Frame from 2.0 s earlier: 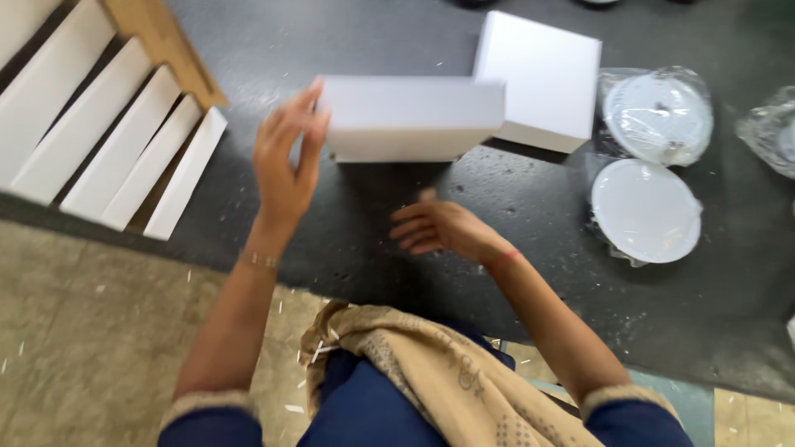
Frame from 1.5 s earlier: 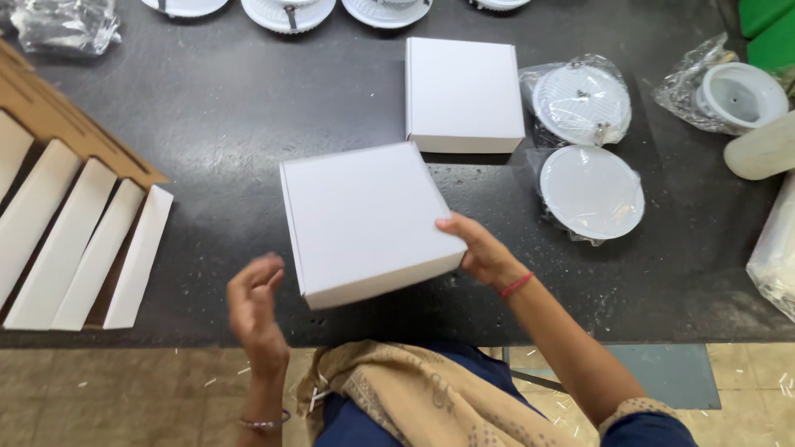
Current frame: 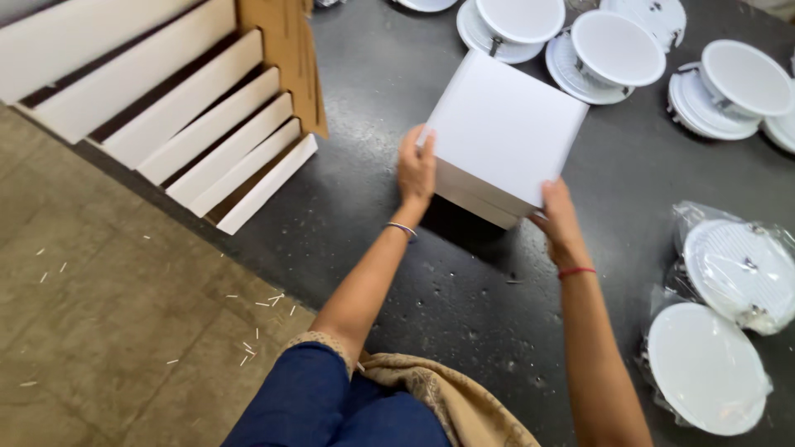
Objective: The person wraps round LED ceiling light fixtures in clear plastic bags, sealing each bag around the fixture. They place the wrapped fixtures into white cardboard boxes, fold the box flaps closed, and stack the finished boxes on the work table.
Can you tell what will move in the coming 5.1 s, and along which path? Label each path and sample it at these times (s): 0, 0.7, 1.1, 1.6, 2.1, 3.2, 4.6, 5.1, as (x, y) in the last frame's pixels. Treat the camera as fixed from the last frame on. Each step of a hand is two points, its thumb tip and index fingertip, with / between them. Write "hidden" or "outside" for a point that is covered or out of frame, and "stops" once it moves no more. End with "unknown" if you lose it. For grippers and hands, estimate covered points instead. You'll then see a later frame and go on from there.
white cardboard box: (503, 130) (521, 267) stops
white cardboard box: (478, 204) (386, 166) stops
white cardboard box: hidden hidden hidden hidden outside (569, 392) (544, 367) (547, 348)
plastic-wrapped round LED fixture: (706, 368) (706, 368) (706, 368) (706, 368) (733, 414) (544, 343) hidden hidden
left hand: (433, 127)/(423, 119) (344, 132)/(340, 136) (85, 18)/outside unknown
right hand: (549, 181)/(546, 170) (470, 192)/(461, 191) (499, 273)/(488, 267) (490, 360)/(482, 347) outside/(718, 433) (634, 359)/(619, 342) (618, 421)/(611, 395) outside/(601, 393)

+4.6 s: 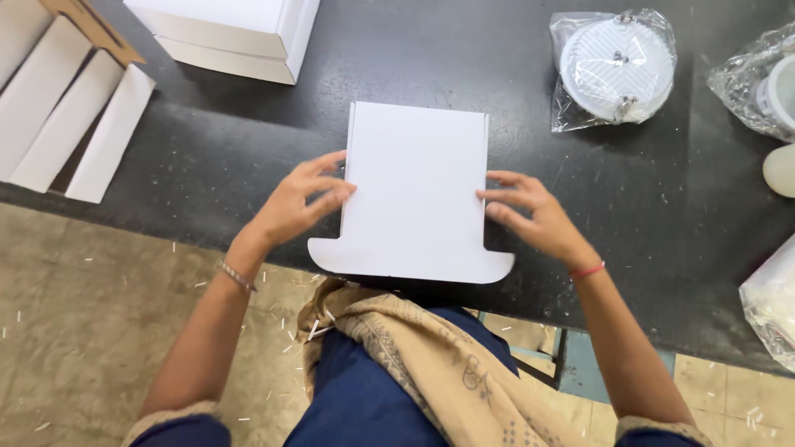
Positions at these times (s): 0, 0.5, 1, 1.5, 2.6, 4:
white cardboard box: (414, 189) (413, 172) (425, 78) (427, 78) (439, 55) (435, 58)
left hand: (341, 202)/(350, 185) (357, 241)/(351, 180) (358, 38)/outside outside outside (344, 64)/(338, 27)
right hand: (491, 212)/(481, 193) (475, 250)/(474, 195) (524, 36)/outside (552, 16)/outside (550, 8)/outside (528, 73)/(538, 43)

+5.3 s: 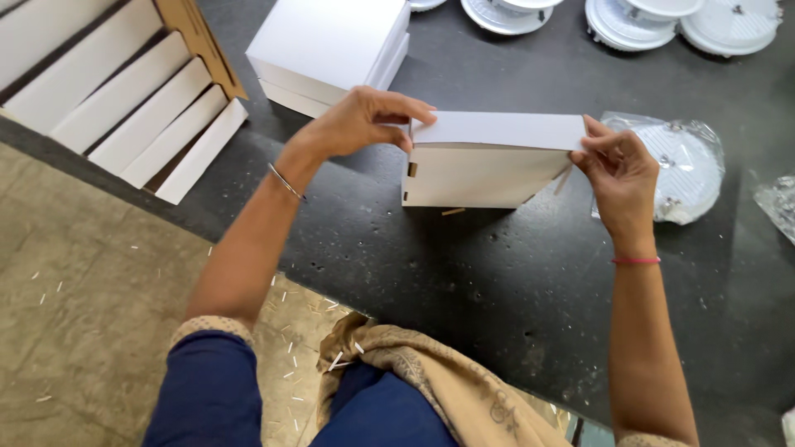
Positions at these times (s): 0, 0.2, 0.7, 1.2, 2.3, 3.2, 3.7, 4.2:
white cardboard box: (491, 155) (492, 148) (489, 146) (488, 171) (345, 10) (326, 62) hidden hidden
left hand: (412, 138)/(431, 120) (415, 137)/(426, 123) (408, 153)/(408, 142) (419, 146)/(409, 154) (303, 165)/(266, 118) (322, 220)/(327, 194) outside outside
right hand: (573, 152)/(586, 146) (574, 151)/(586, 144) (569, 153)/(575, 145) (556, 177)/(561, 184) (421, 48)/(433, 19) (363, 198)/(364, 186) outside outside

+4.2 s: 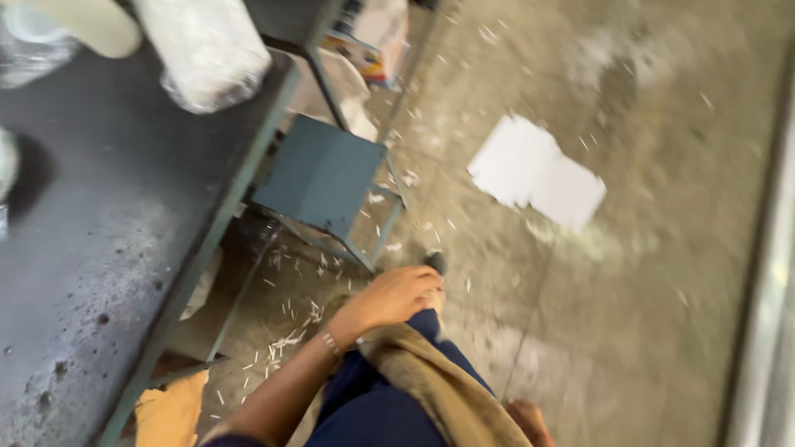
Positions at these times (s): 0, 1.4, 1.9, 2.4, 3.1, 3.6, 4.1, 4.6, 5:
flat cardboard box blank: (534, 174) (533, 152) (524, 168) (544, 148) outside outside outside outside outside
left hand: (427, 302)/(439, 288) (517, 129)/(501, 121) (500, 143)/(483, 133) (526, 135)/(520, 135) outside outside outside outside outside
right hand: (492, 400)/(497, 407) (550, 151)/(550, 159) (533, 154)/(546, 166) (571, 180)/(567, 193) outside outside outside outside outside

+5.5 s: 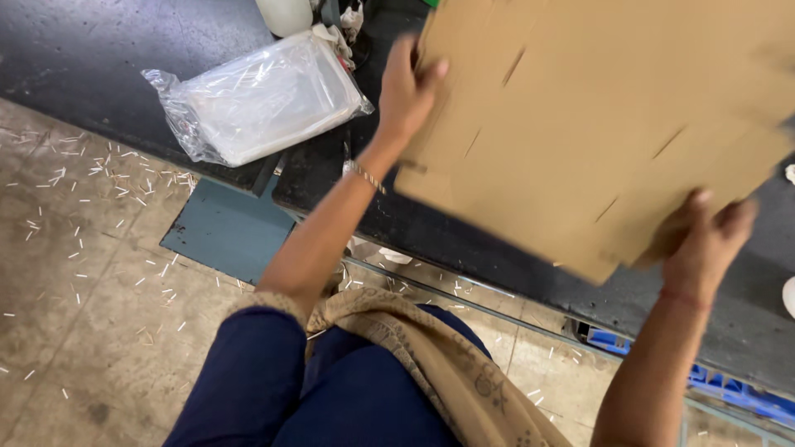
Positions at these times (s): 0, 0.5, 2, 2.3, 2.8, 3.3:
flat cardboard box blank: (596, 106) (593, 89) (73, 396) (147, 275) (228, 227) (184, 224)
stack of flat cardboard blanks: (590, 124) (584, 102) (89, 404) (152, 287) (231, 233) (176, 219)
left hand: (446, 59)/(422, 43) (470, 67)/(439, 16) outside outside outside outside
right hand: (698, 193)/(716, 189) (687, 168)/(746, 139) (162, 337)/(209, 334) (218, 269)/(249, 285) (272, 231)/(301, 251) (195, 240)/(206, 235)

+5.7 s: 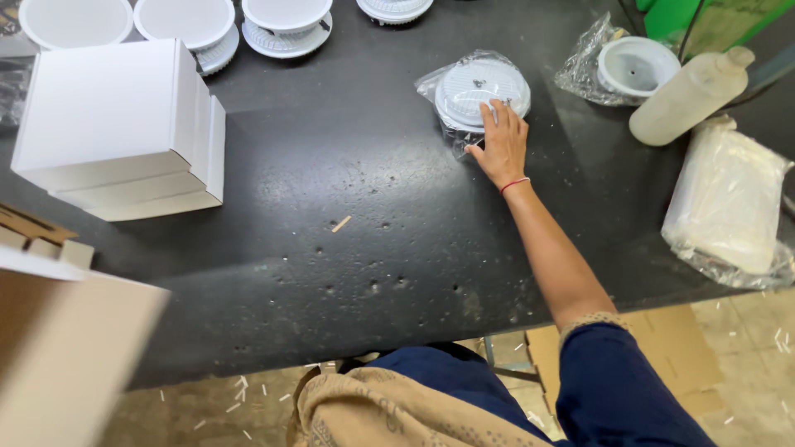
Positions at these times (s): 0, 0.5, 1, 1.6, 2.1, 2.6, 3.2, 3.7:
white cardboard box: (62, 354) (337, 281) (367, 262) (360, 224) (362, 222) (369, 221) (373, 234) (365, 223)
plastic-wrapped round LED fixture: (482, 91) (490, 99) (593, 134) (448, 200) (367, 227) (368, 229) hidden hidden
left hand: (100, 346)/(76, 348) (395, 309)/(382, 307) (453, 282)/(445, 268) (481, 282)/(460, 232) (280, 243)/(262, 228) (272, 128)/(250, 116) (304, 271)/(309, 256) (330, 301)/(308, 256)
right hand: (468, 147)/(485, 103) (508, 142)/(504, 123) (663, 177)/(664, 167) (518, 234)/(509, 192) (383, 258)/(380, 237) (416, 110)/(423, 100) (441, 228)/(425, 214) (431, 273)/(418, 219)

